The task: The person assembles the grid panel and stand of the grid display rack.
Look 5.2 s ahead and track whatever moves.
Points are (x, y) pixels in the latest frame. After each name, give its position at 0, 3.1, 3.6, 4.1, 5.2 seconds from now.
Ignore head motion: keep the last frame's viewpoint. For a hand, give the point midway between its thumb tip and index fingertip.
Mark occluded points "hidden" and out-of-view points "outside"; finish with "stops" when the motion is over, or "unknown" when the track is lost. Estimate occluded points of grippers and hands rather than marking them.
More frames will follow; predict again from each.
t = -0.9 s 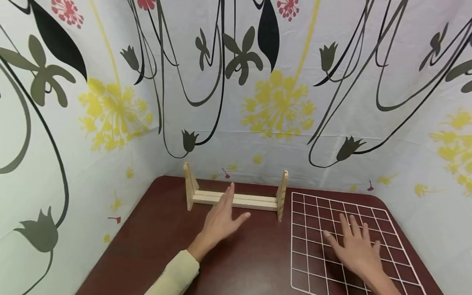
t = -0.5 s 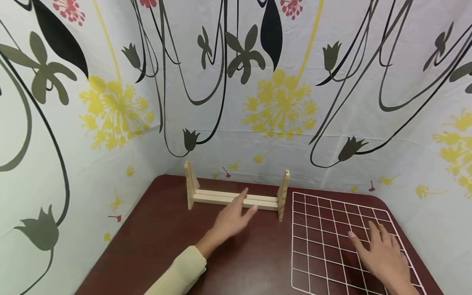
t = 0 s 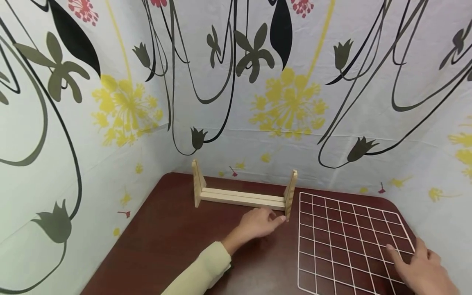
white wire grid panel: (354, 244) (357, 239) (359, 230) (350, 212) (287, 200)
left hand: (285, 218) (305, 232) (306, 217) (295, 191) (239, 190)

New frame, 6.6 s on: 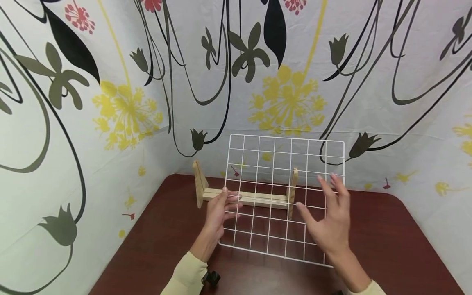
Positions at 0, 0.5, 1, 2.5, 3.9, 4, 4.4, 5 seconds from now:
white wire grid panel: (285, 196) (286, 194) (288, 193) (298, 194) (304, 195) (304, 195) (305, 194) (306, 191)
wooden rack stand: (245, 198) (245, 198) (245, 198) (245, 198) (252, 198) (254, 198) (263, 199) (283, 200)
left hand: (235, 192) (237, 191) (238, 191) (220, 186) (204, 170) (207, 170) (218, 171) (237, 171)
right hand: (314, 192) (279, 174) (278, 173) (289, 178) (294, 178) stops

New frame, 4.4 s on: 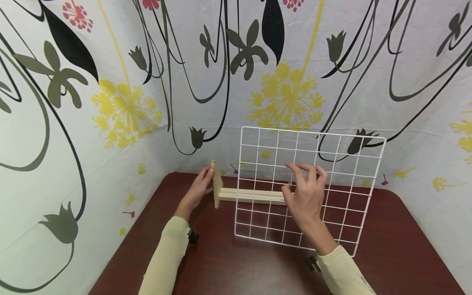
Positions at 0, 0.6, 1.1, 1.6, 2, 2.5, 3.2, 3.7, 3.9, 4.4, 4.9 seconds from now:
white wire grid panel: (303, 190) (305, 188) (307, 175) (309, 159) (311, 141) (309, 124) (303, 123) (301, 124) (301, 125) (301, 125) (299, 133)
wooden rack stand: (263, 197) (282, 197) stops
left hand: (217, 169) (236, 168) stops
right hand: (294, 174) (295, 173) (297, 158) (296, 141) (294, 124) (288, 108) (285, 107) (283, 108) (283, 108) (283, 110) (284, 117)

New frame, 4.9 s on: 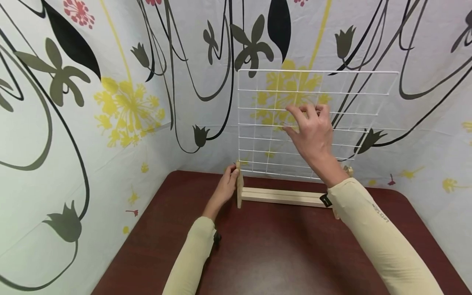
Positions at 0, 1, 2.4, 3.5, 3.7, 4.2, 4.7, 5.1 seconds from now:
white wire grid panel: (305, 133) (304, 136) (300, 136) (297, 146) (297, 149) (295, 157) stops
left hand: (241, 167) (244, 103) (247, 100) (248, 112) (248, 115) (248, 125) (246, 133) (245, 135)
right hand: (290, 116) (289, 120) (373, 97) (368, 116) (366, 120) (360, 132) (360, 141) (364, 143)

